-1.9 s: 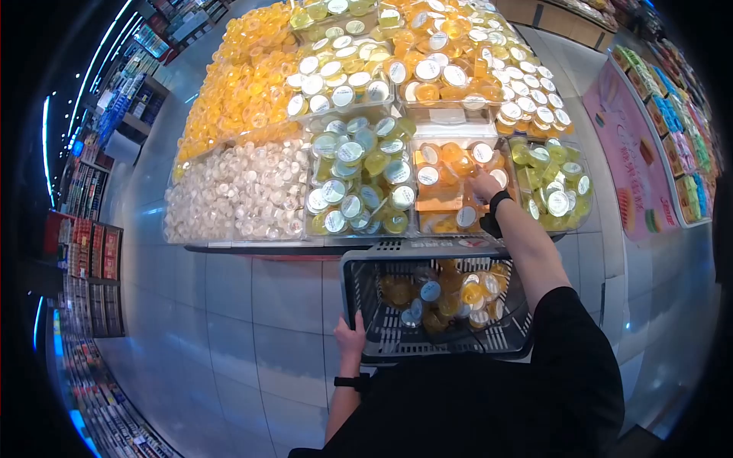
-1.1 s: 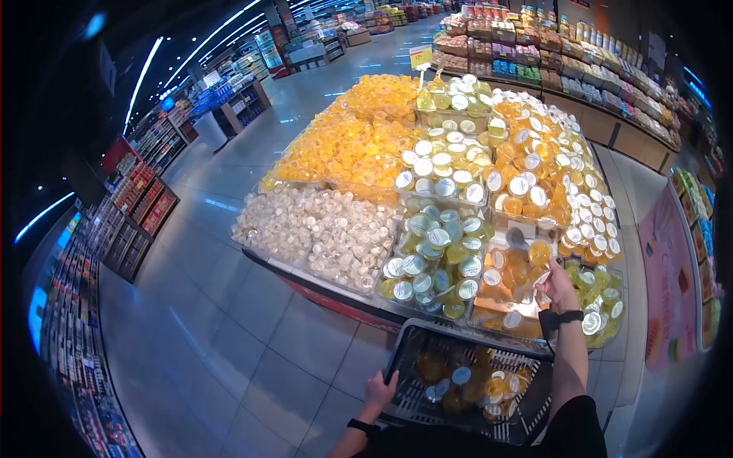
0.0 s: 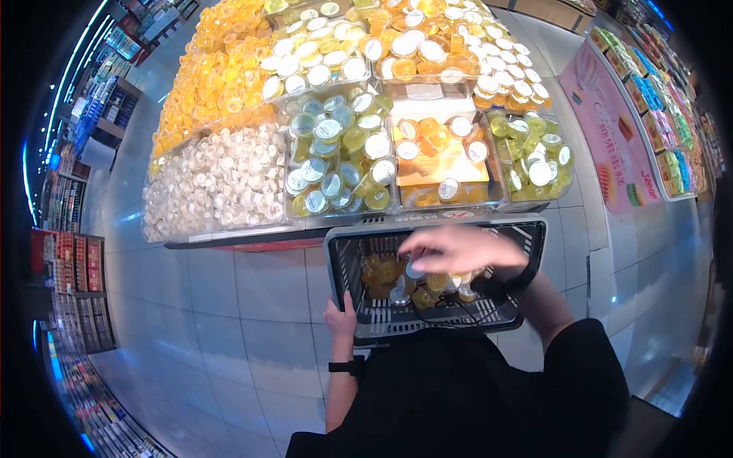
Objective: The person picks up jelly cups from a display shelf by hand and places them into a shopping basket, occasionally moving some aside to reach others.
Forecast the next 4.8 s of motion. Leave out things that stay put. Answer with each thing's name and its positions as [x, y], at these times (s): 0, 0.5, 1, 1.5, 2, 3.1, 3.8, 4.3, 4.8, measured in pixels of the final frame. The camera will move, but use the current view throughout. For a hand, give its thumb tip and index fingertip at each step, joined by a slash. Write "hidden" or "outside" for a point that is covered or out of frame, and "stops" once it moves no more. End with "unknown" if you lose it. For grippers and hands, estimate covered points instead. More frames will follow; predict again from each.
orange jelly cup: [408, 150] [408, 150] [408, 150] [405, 151] [407, 144] [444, 249] hidden hidden hidden
pair of orange jelly cups: [478, 151] [478, 151] [478, 151] [478, 151] [478, 151] [478, 151] [478, 151] [467, 161] [462, 157]
right hand: [416, 270]/[405, 250] [425, 164]/[421, 138] [410, 151]/[399, 129] [406, 159]/[404, 139] [408, 171]/[411, 132] [464, 190]/[462, 173] [482, 161]/[462, 127] [474, 174]/[463, 147] [467, 184]/[463, 163]

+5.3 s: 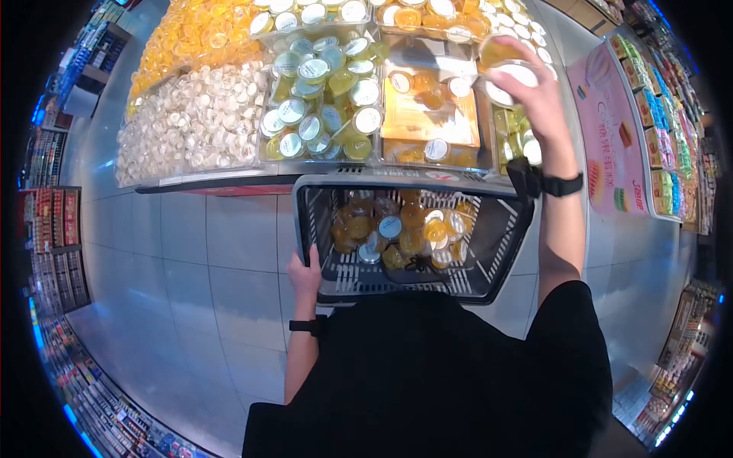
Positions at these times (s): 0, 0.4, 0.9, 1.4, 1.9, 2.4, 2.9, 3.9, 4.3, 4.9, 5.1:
pair of orange jelly cups: [507, 69] [495, 234] [462, 217] [456, 204] hidden hidden hidden hidden hidden hidden hidden
handful of orange jelly cups: [459, 87] [459, 87] [459, 87] [459, 87] [459, 87] [452, 88] [456, 92] [423, 95] [419, 94] [431, 251] [420, 236]
right hand: [492, 77]/[493, 44] [528, 237]/[498, 199] [479, 209]/[463, 202] [449, 211]/[452, 199] [466, 189]/[455, 168] [449, 106]/[448, 77] [448, 97]/[457, 82] [424, 117]/[426, 92] [420, 108]/[422, 86] [417, 277]/[430, 230] [411, 250]/[422, 218]

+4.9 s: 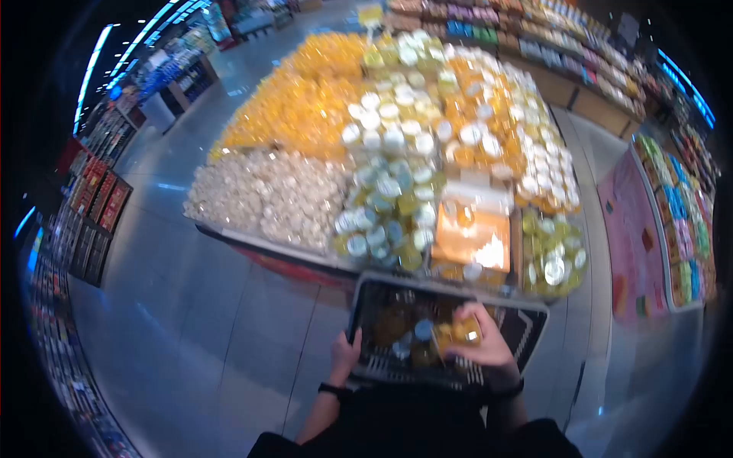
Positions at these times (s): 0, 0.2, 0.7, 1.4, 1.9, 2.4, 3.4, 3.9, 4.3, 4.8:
gray shopping basket: [444, 335] [442, 337] [439, 339] [435, 337] [427, 335] [429, 337] [431, 335] [439, 337] stops
handful of orange jelly cups: [459, 333] [451, 333] [444, 313] hidden hidden hidden hidden hidden hidden hidden
pair of orange jelly cups: [457, 213] [457, 213] [457, 213] [457, 213] [457, 213] [457, 209] [461, 228] [479, 309] [451, 348] hidden
right hand: [446, 351]/[460, 319] [441, 343]/[453, 320] [436, 313]/[436, 309] [482, 276]/[479, 256] [450, 218]/[464, 200] [453, 219]/[457, 204] [457, 230]/[461, 212] [473, 322]/[471, 285] [444, 361]/[450, 339] [459, 327]/[465, 307]

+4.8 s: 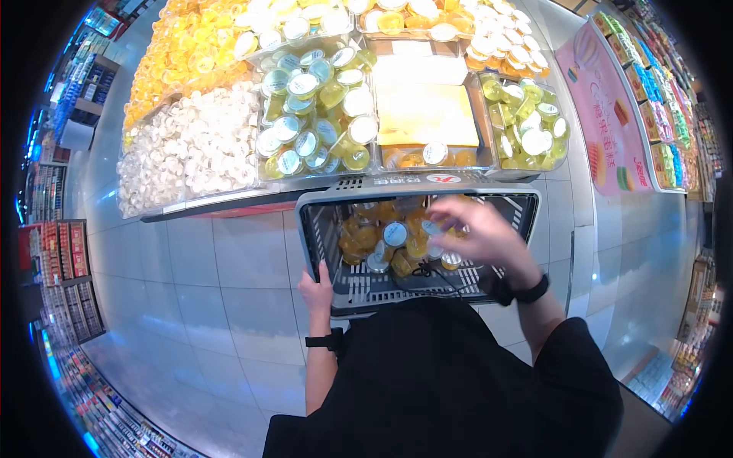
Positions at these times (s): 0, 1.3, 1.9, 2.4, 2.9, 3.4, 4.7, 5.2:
orange jelly cup: [434, 153] [433, 157] [436, 123] [423, 138] [405, 96] [388, 94] hidden [389, 92]
orange jelly cup: hidden hidden hidden hidden hidden hidden [438, 227] [460, 228]
right hand: [435, 240]/[436, 210] [440, 157]/[447, 149] [445, 121]/[448, 117] [433, 131]/[435, 126] [415, 94]/[417, 96] [401, 100]/[399, 97] [445, 240]/[437, 213] [467, 230]/[450, 201]

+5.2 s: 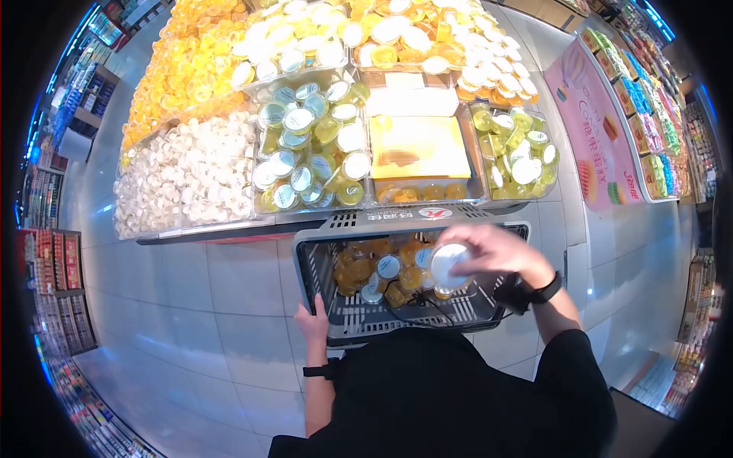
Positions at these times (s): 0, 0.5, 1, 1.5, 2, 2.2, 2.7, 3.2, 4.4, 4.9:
gray shopping basket: [410, 275] [400, 275] [394, 273] [410, 271] [410, 279] [409, 280] [407, 275] [407, 275] [412, 273] [409, 281]
orange jelly cup: [451, 266] [409, 123] [403, 120] stops
orange jelly cup: hidden hidden hidden hidden hidden [390, 269] [410, 285] [436, 141] [425, 123] [425, 123]
right hand: [458, 268]/[442, 240] [412, 137]/[404, 119] [400, 129]/[406, 110] [459, 160]/[453, 148] [407, 303]/[400, 273] [392, 273]/[382, 260] [410, 313]/[406, 276] [436, 142]/[449, 140] [393, 308]/[392, 286] [401, 281]/[401, 273]

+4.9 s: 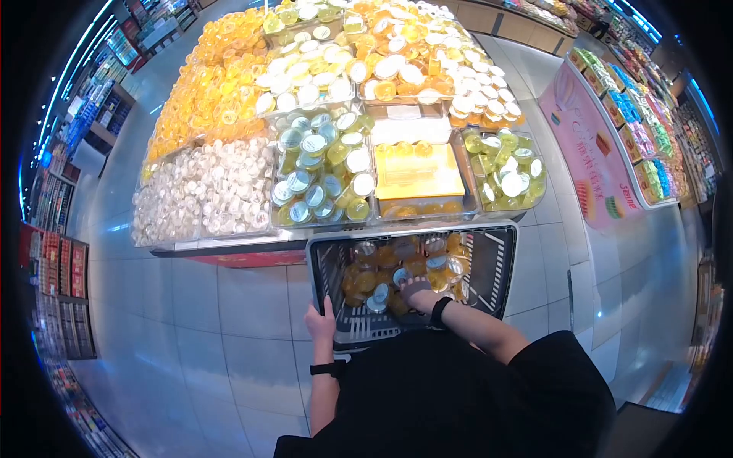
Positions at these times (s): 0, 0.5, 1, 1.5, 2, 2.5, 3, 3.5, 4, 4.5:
orange jelly cup: [409, 286] [436, 240] [445, 151] stops
orange jelly cup: hidden hidden hidden hidden hidden hidden [437, 256] [426, 245] [394, 169] [386, 169]
right hand: [404, 290]/[404, 283] [430, 221]/[423, 229] [441, 160]/[441, 146] [442, 157]/[444, 142] [432, 124]/[431, 117] [414, 294]/[406, 273] [425, 270]/[428, 253] [418, 248]/[423, 226] [387, 166]/[400, 162] [388, 164]/[399, 173]

